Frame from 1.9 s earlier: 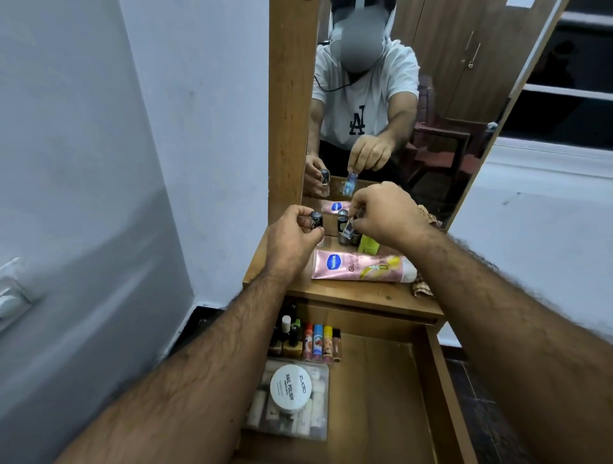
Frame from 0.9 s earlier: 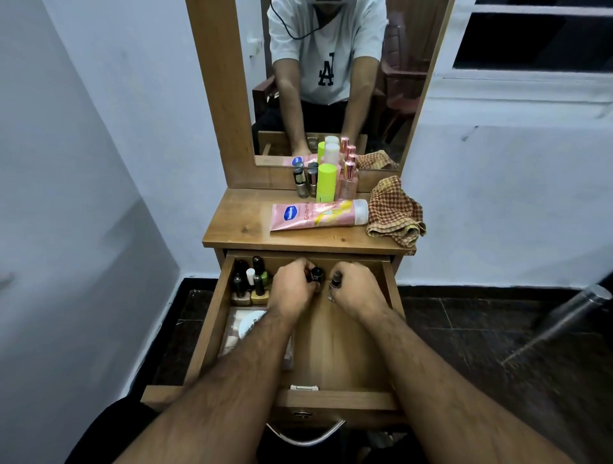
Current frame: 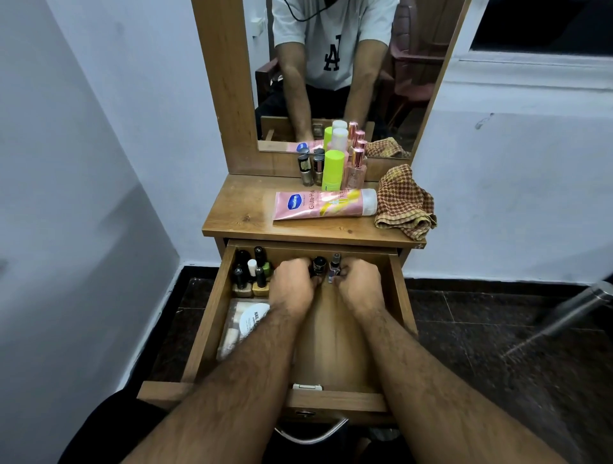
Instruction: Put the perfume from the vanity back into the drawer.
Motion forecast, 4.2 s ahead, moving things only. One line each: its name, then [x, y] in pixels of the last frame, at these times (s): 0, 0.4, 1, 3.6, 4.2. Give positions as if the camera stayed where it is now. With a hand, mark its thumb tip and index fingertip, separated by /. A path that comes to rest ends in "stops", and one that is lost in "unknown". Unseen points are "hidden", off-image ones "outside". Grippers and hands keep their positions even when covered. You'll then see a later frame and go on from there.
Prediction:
small dark-capped perfume bottle with pale label: [306, 168] [306, 168] [306, 168] [278, 173] [306, 209]
left hand: [319, 277]/[311, 271] [320, 276]/[312, 272] [320, 278]/[313, 273] [279, 176]/[269, 166] [312, 220]/[302, 209]
right hand: [334, 279]/[332, 268] [333, 277]/[334, 268] [330, 277]/[335, 267] [311, 159]/[310, 154] [339, 200]/[340, 193]

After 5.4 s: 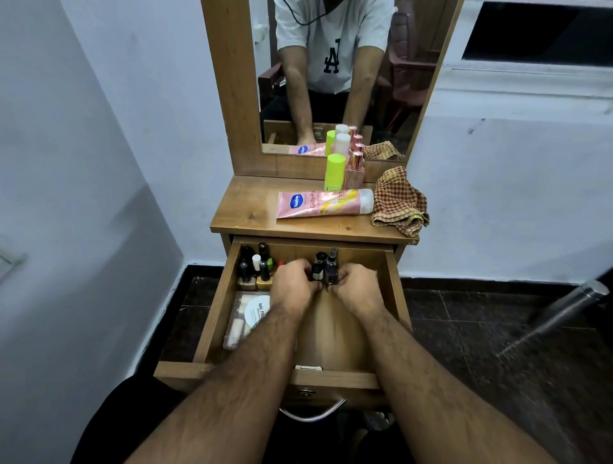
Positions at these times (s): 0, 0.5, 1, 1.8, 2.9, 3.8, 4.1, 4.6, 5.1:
lime green bottle: [334, 172] [334, 172] [334, 172] [334, 172] [334, 172] [323, 161] [337, 177] [355, 267] [359, 268]
left hand: [321, 284]/[314, 272] [320, 284]/[314, 271] [319, 284]/[312, 273] [319, 284]/[311, 274] [329, 177]/[321, 164] [335, 156]/[320, 137] [352, 170]/[337, 150] [343, 259]/[348, 265] [344, 298]/[355, 274]
right hand: [330, 288]/[332, 281] [327, 285]/[331, 277] [328, 286]/[331, 280] [330, 284]/[336, 273] [367, 186]/[365, 187] [342, 197]/[357, 174] [336, 200]/[351, 184] [352, 273]/[362, 269] [364, 274]/[367, 271]

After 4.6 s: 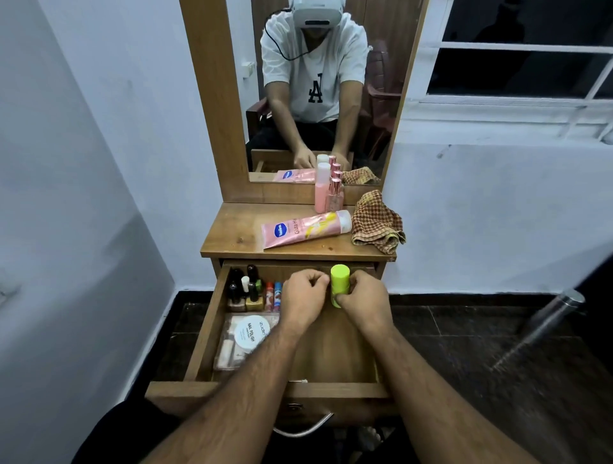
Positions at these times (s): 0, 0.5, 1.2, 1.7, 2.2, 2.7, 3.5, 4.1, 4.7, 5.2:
pink bottle with white cap: [322, 188] [322, 188] [322, 188] [322, 188] [322, 188] [322, 182] [300, 166] [306, 321] [305, 336] [304, 336]
pink glass perfume bottle with rose cap: [334, 196] [334, 196] [334, 196] [334, 196] [334, 196] [335, 195] [333, 169] [328, 321] [323, 335] [322, 336]
left hand: [327, 278]/[331, 283] [329, 315]/[340, 292] [334, 310]/[338, 285] [329, 292]/[331, 283] [307, 195]/[309, 184] [323, 188]/[317, 177] [297, 168]/[298, 161] [301, 312]/[303, 313] [304, 320]/[292, 317] [295, 316]/[286, 310]
right hand: [336, 291]/[345, 286] [348, 291]/[351, 288] [347, 292]/[348, 291] [360, 286]/[353, 287] [348, 199]/[348, 195] [332, 203]/[340, 197] [328, 173]/[341, 164] [329, 313]/[334, 314] [324, 325]/[329, 326] [324, 326]/[330, 322]

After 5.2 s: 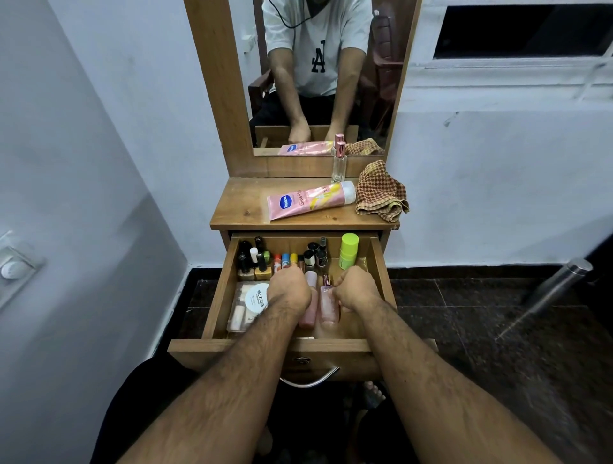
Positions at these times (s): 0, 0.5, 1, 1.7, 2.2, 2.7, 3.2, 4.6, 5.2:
slim clear perfume bottle with rose cap: [339, 164] [339, 164] [339, 164] [339, 164] [339, 164] [340, 148] [351, 177] [343, 301] [344, 298]
left hand: [302, 283]/[294, 278] [303, 287]/[294, 286] [305, 288]/[294, 286] [317, 207]/[318, 202] [328, 164]/[327, 156] [336, 152]/[339, 147] [346, 180]/[348, 172] [316, 296]/[318, 292] [318, 296]/[317, 287]
right hand: [330, 292]/[335, 289] [331, 294]/[334, 289] [334, 293]/[335, 288] [338, 205]/[336, 206] [348, 163]/[351, 161] [340, 158]/[345, 151] [348, 184]/[349, 174] [352, 292]/[352, 292] [348, 294]/[351, 289]

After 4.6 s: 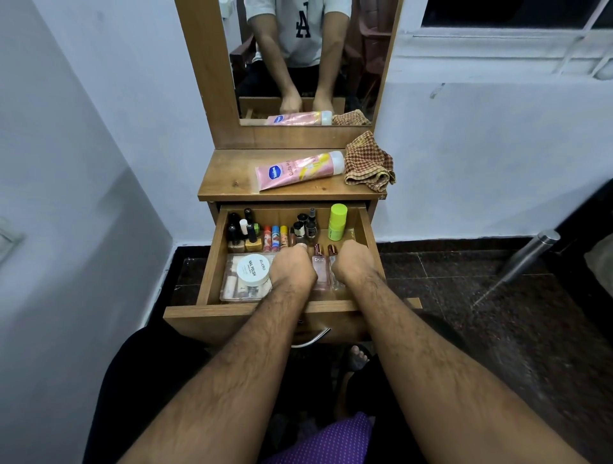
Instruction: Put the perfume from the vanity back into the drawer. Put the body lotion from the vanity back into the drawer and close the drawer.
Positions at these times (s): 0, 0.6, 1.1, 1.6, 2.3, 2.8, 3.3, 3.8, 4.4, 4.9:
pink body lotion tube: [300, 170] [300, 170] [300, 170] [300, 170] [300, 170] [299, 147] [291, 155] [290, 178] [306, 290] [311, 292]
left hand: [307, 264]/[308, 261] [308, 265]/[307, 257] [316, 272]/[308, 258] [312, 274]/[304, 254] [314, 245]/[313, 236] [294, 173]/[284, 145] [288, 186]/[285, 160] [287, 206]/[286, 166] [287, 265]/[289, 253] [288, 271]/[294, 265]
right hand: [341, 260]/[341, 260] [337, 262]/[340, 258] [339, 263]/[339, 259] [339, 264]/[339, 260] [343, 242]/[339, 237] [328, 161]/[325, 141] [320, 170]/[312, 155] [322, 199]/[317, 173] [334, 294]/[322, 266] [338, 292]/[329, 280]

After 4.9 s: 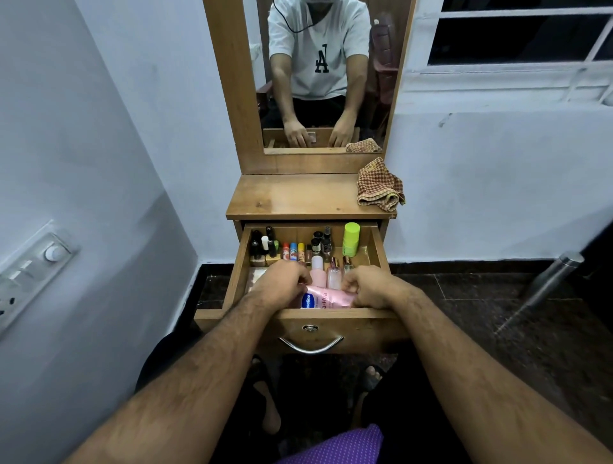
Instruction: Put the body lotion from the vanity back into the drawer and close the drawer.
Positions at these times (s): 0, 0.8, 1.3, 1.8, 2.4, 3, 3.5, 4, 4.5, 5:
wooden drawer with metal handle: [312, 285] [312, 285] [312, 285] [312, 285] [311, 288] [312, 264] [311, 251] [311, 234] stops
left hand: [304, 283]/[310, 278] [305, 285]/[310, 279] [307, 266]/[304, 255] [294, 332]/[292, 321] [286, 343]/[286, 345] [280, 307]/[284, 305] [287, 311]/[269, 268] [297, 276]/[273, 236] [295, 259]/[271, 228] [293, 256]/[271, 224]
right hand: [351, 304]/[342, 293] [352, 289]/[347, 290] [356, 264]/[356, 264] [345, 331]/[343, 333] [336, 344]/[334, 346] [330, 305]/[332, 311] [337, 293]/[354, 259] [329, 262]/[348, 232] [327, 257]/[352, 231] [324, 253]/[349, 227]

